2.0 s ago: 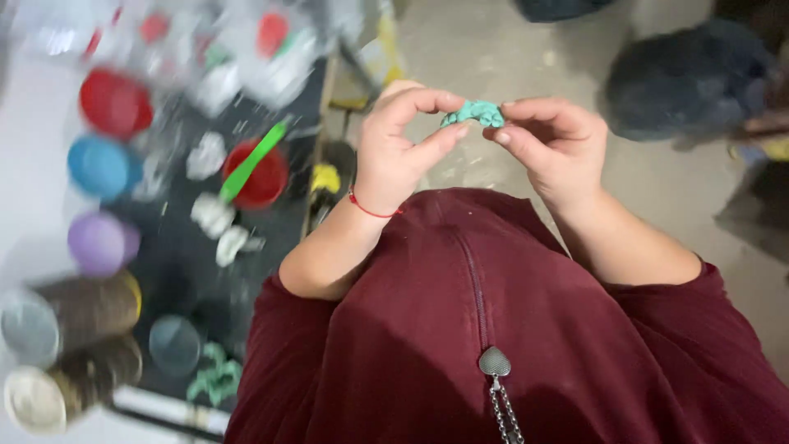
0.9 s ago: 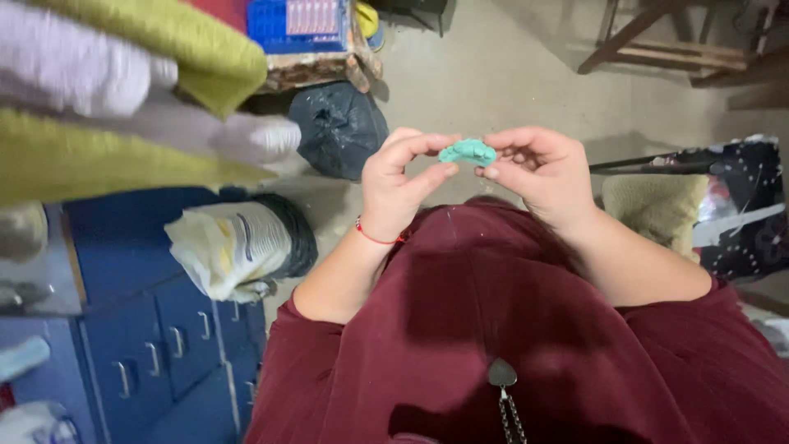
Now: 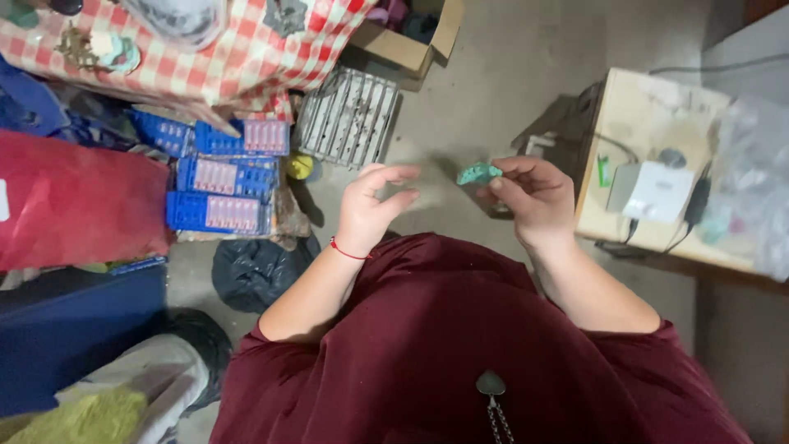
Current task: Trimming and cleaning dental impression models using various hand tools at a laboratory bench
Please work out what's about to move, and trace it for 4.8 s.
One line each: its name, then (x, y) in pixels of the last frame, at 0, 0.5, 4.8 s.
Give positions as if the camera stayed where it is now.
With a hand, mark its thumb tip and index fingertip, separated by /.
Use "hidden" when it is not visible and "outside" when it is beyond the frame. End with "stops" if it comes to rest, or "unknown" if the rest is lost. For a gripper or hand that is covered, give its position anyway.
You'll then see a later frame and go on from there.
small green dental cast: (477, 174) outside outside
left hand: (420, 195)/(416, 175) outside unknown
right hand: (488, 183)/(494, 167) outside outside

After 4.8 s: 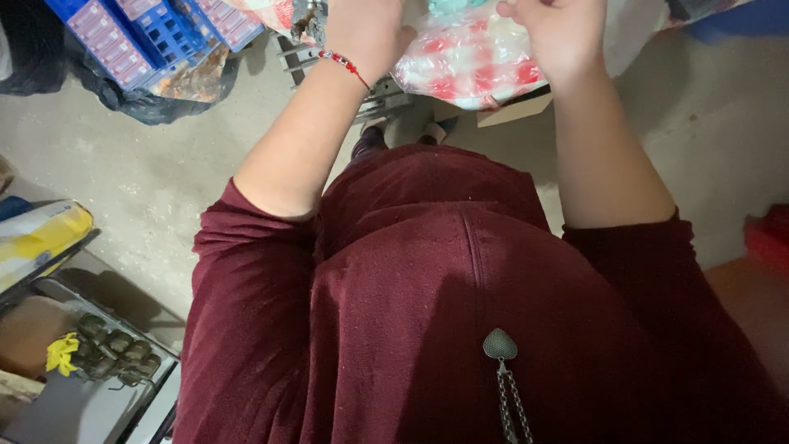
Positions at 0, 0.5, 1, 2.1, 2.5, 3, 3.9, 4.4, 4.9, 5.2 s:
clear plastic bag: (466, 52) (449, 55) (456, 34) hidden hidden hidden hidden hidden hidden hidden
right hand: (500, 6)/(527, 9) outside/(500, 9) (514, 30)/(505, 34) (120, 389)/(75, 423) (88, 345)/(82, 334) outside outside outside outside outside

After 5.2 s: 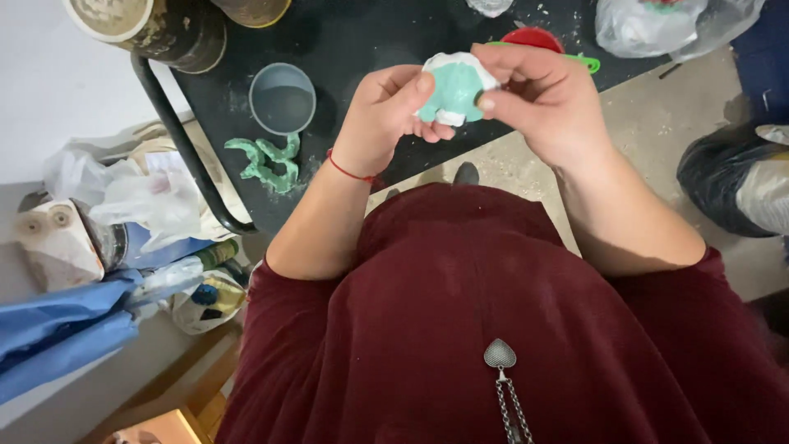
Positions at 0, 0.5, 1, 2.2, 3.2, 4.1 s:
green dental cast with full palate: (452, 92) (450, 127) (464, 123) (448, 123) (446, 119) (461, 144)
large white dental impression in metal tray: (457, 76) (444, 113) (462, 109) (444, 105) (440, 101) (454, 126)
left hand: (438, 82)/(452, 89) (436, 134)/(443, 79) (455, 146)/(449, 72) (443, 121)/(447, 76) (441, 116)/(444, 76) (458, 141)/(464, 103)
right hand: (480, 100)/(477, 52) (470, 139)/(460, 88) (475, 145)/(485, 96) (461, 142)/(474, 84) (472, 128)/(466, 83) (490, 132)/(476, 102)

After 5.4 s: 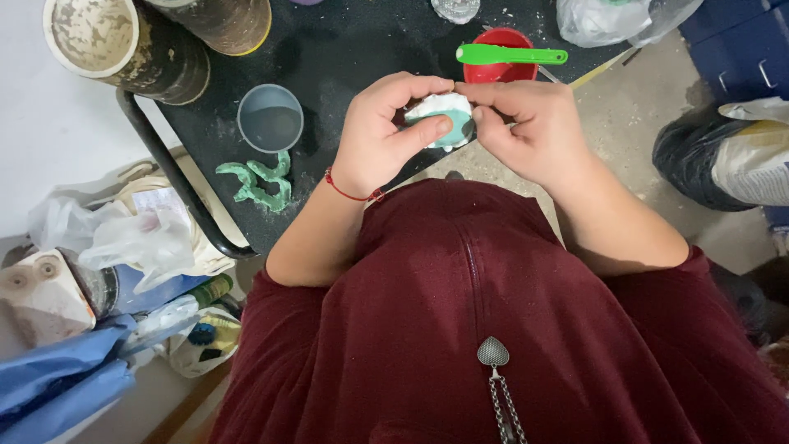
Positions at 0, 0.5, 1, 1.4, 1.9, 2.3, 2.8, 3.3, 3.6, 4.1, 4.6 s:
green dental cast with full palate: (449, 126) (457, 133) (465, 130) (443, 123) (427, 92) (428, 91) (424, 93) (422, 104) (424, 108) stops
large white dental impression in metal tray: (440, 110) (445, 117) (450, 115) (438, 104) (446, 86) (445, 82) (442, 85) (439, 96) (440, 103) stops
left hand: (448, 122)/(451, 87) (454, 129)/(458, 94) (457, 128)/(462, 93) (434, 115)/(438, 76) (438, 99)/(417, 54) (435, 111)/(420, 44) (436, 120)/(419, 51) (437, 134)/(423, 56) (435, 140)/(427, 64) stops
right hand: (483, 109)/(452, 94) (497, 120)/(461, 100) (498, 121)/(467, 98) (486, 101)/(472, 95) (460, 110)/(454, 86) (456, 113)/(461, 90) (450, 121)/(457, 78) (457, 132)/(448, 88) (454, 136)/(447, 90) (457, 128)/(443, 88) (461, 127)/(444, 84)

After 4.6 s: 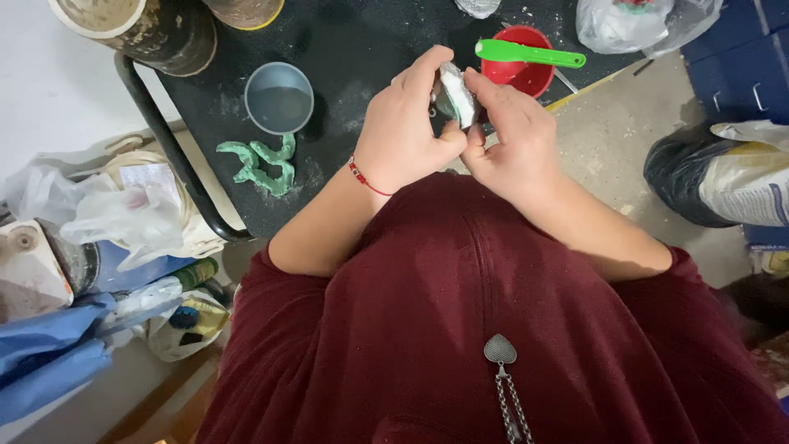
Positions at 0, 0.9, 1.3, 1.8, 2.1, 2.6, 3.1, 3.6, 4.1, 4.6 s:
green dental cast with full palate: (445, 101) (424, 104) (376, 136) (357, 134) stops
large white dental impression in metal tray: (457, 95) (489, 92) (513, 61) (475, 71) (454, 83) (462, 113) (481, 120) (490, 125) (452, 137) (464, 124)
left hand: (448, 129)/(450, 58) (432, 98)/(441, 69) (360, 142)/(380, 127) (465, 135)/(454, 55) (460, 106)/(458, 67) (479, 131)/(478, 94) (485, 134)/(489, 100) (499, 139)/(498, 121) (457, 148)/(461, 123) (473, 132)/(467, 110)
right hand: (481, 123)/(470, 76) (514, 106)/(502, 57) (528, 92)/(546, 48) (487, 113)/(516, 88) (503, 97)/(512, 88) (483, 100)/(482, 85) (522, 73)/(507, 87) (515, 91)/(515, 97) (724, 80)/(726, 83) (718, 27)/(695, 37)

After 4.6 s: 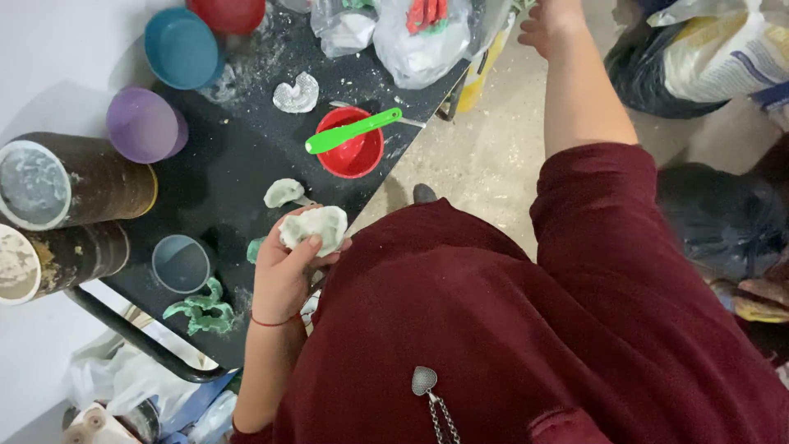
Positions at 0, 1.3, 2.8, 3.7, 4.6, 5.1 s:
green dental cast with full palate: (255, 250) (255, 250) (255, 250) (280, 247) (738, 437) outside
large white dental impression in metal tray: (313, 229) hidden hidden hidden (379, 389) hidden
left hand: (319, 237)/(315, 211) (270, 149)/(252, 136) (218, 261)/(223, 262) (280, 257)/(266, 244) outside/(783, 436) outside
right hand: outside/(530, 0) (527, 79)/(538, 87) (357, 153)/(378, 157) (305, 261)/(286, 236) outside/(764, 415) outside

